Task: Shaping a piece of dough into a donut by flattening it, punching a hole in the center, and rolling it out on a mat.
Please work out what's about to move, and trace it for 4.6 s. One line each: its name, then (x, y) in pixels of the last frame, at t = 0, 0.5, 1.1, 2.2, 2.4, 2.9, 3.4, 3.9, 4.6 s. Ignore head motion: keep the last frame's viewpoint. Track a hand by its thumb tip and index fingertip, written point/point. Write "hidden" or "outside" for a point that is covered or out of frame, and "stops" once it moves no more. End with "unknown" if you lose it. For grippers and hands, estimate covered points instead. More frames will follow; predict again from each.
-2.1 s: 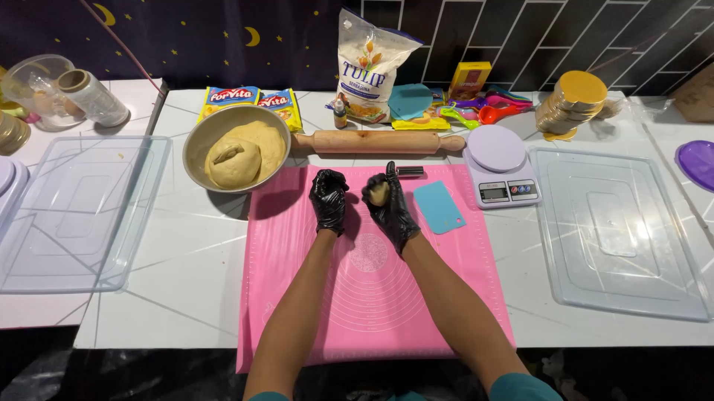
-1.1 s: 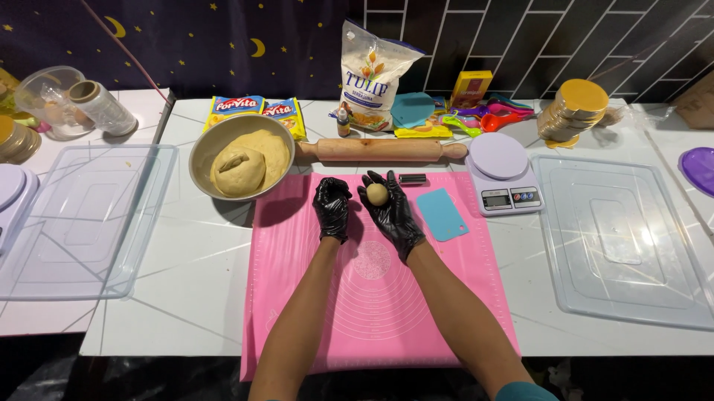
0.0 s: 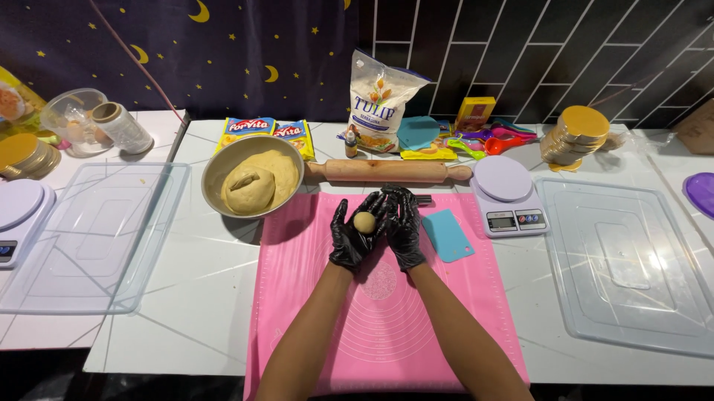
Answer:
small piece of dough: (364, 222) (357, 220) (360, 219) (394, 222) (389, 239) (392, 236) (384, 242) (383, 237) (385, 236)
round gold cardboard base: (585, 121) (585, 121) (594, 124) (380, 236) stops
left hand: (346, 199)/(377, 192) (341, 197)/(365, 190) (344, 199)/(369, 189) (353, 199)/(353, 182) (342, 193)/(347, 179) (371, 223)/(361, 202) stops
right hand: (391, 202)/(389, 188) (513, 151)/(557, 129) (603, 129)/(599, 126) (391, 216)/(391, 206) (384, 259)/(382, 220) (388, 251)/(389, 226) (385, 264)/(383, 227) (379, 249)/(383, 222) (388, 260)/(390, 219)

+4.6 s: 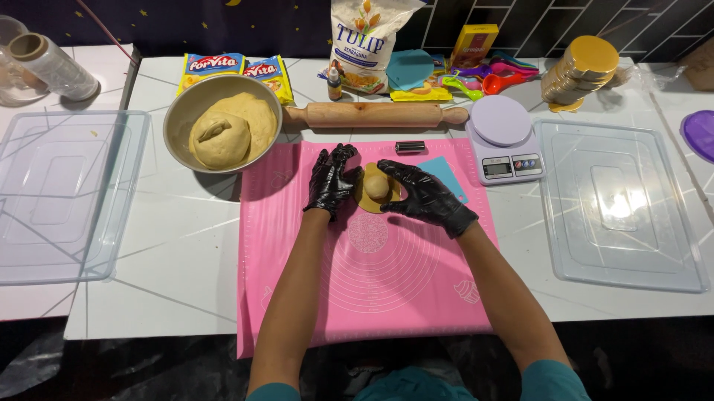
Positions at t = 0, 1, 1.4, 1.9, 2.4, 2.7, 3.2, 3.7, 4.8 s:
right hand: (381, 212)/(383, 168) (362, 236)/(361, 182) (376, 211)/(373, 178) (362, 234)/(358, 192) (368, 240)/(363, 194) (371, 210)/(365, 180) (393, 203)/(382, 193) (385, 204)/(377, 176) (376, 236)/(377, 208)

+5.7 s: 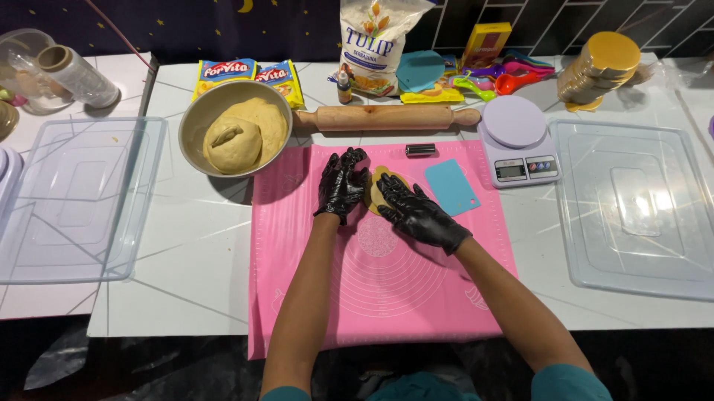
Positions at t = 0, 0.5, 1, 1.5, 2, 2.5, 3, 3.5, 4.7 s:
left hand: (365, 172)/(360, 155) (363, 169)/(360, 155) (360, 165)/(360, 153) (357, 162)/(358, 153) (340, 147)/(341, 142) (341, 149)/(342, 145) (342, 147)/(344, 144) (344, 147)/(346, 142) (349, 153)/(357, 145)
right hand: (384, 222)/(380, 191) (373, 234)/(366, 206) (382, 207)/(375, 194) (392, 196)/(377, 180) (382, 211)/(370, 191) (401, 201)/(387, 184) (398, 188)/(389, 175) (428, 171)/(405, 152) (367, 204)/(373, 166)

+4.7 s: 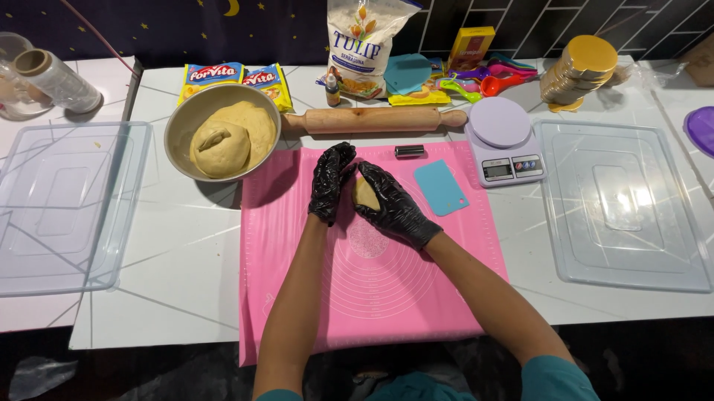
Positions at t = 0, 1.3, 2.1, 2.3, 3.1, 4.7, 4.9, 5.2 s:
left hand: (337, 154)/(345, 146) (343, 162)/(344, 145) (341, 160)/(343, 145) (340, 159)/(344, 144) (336, 152)/(345, 143) (350, 164)/(351, 150) (349, 163)/(351, 151) (344, 164)/(347, 150)
right hand: (356, 205)/(361, 167) (381, 186)/(381, 150) (363, 197)/(396, 138) (361, 198)/(395, 140) (379, 180)/(414, 136) (392, 184)/(368, 184) (388, 188)/(371, 179) (372, 220)/(358, 192)

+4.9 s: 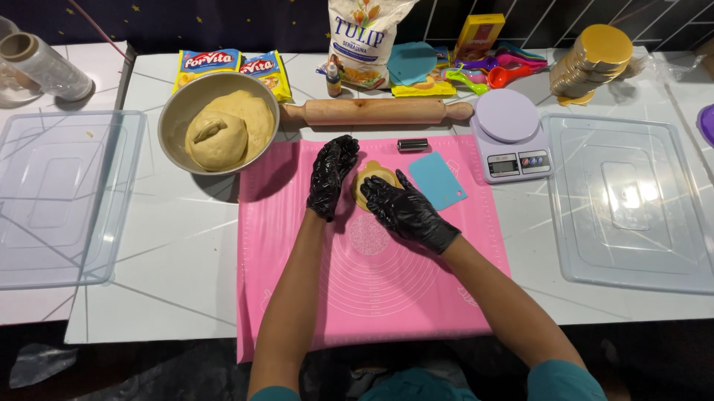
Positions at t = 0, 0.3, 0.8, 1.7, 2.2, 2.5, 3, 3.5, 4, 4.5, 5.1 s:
small metal tube cutter: (413, 144) (413, 144) (413, 144) (413, 144) (413, 144) (413, 144) (412, 153) (404, 161) (387, 175) (379, 181) (376, 181)
left hand: (351, 159)/(353, 146) (346, 160)/(349, 145) (333, 149)/(342, 140) stops
right hand: (392, 186)/(373, 176) (374, 219)/(360, 190) (370, 210)/(360, 186) (374, 207)/(365, 181) (364, 211)/(356, 189) (372, 209)/(361, 185) (414, 163)/(424, 148) (396, 182)/(407, 154) (380, 178)/(384, 158) (372, 186)/(372, 173) (371, 189)/(371, 174)

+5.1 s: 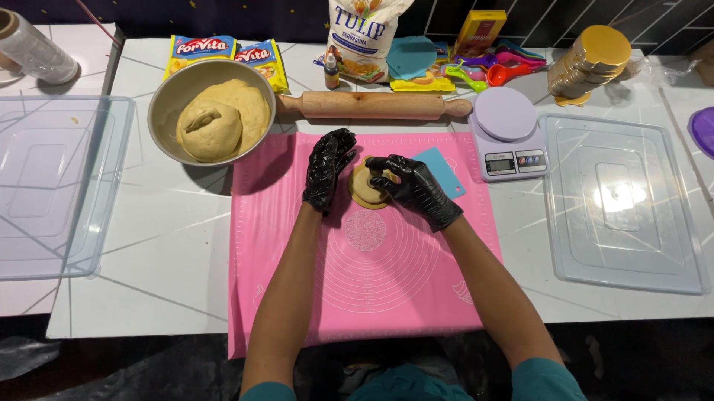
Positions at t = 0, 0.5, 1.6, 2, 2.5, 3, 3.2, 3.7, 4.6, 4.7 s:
small metal tube cutter: (376, 173) (376, 173) (376, 174) (377, 173) (379, 174) (379, 175) (379, 175) (403, 148) (381, 150) (384, 152)
left hand: (335, 142)/(344, 132) (335, 142)/(343, 133) (342, 141)/(355, 134) (339, 141)/(354, 134) (338, 140)/(351, 134) (339, 142)/(352, 134) (341, 141)/(353, 134) (344, 142)/(354, 135) (374, 154)/(366, 136) (378, 158)/(370, 140)
right hand: (371, 181)/(371, 166) (365, 180)/(373, 165) (365, 182)/(372, 166) (366, 185)/(375, 168) (370, 186)/(378, 172) (374, 183)/(384, 171) (371, 183)/(382, 172) (400, 154)/(405, 142) (386, 167)/(400, 148) (383, 171)/(396, 151)

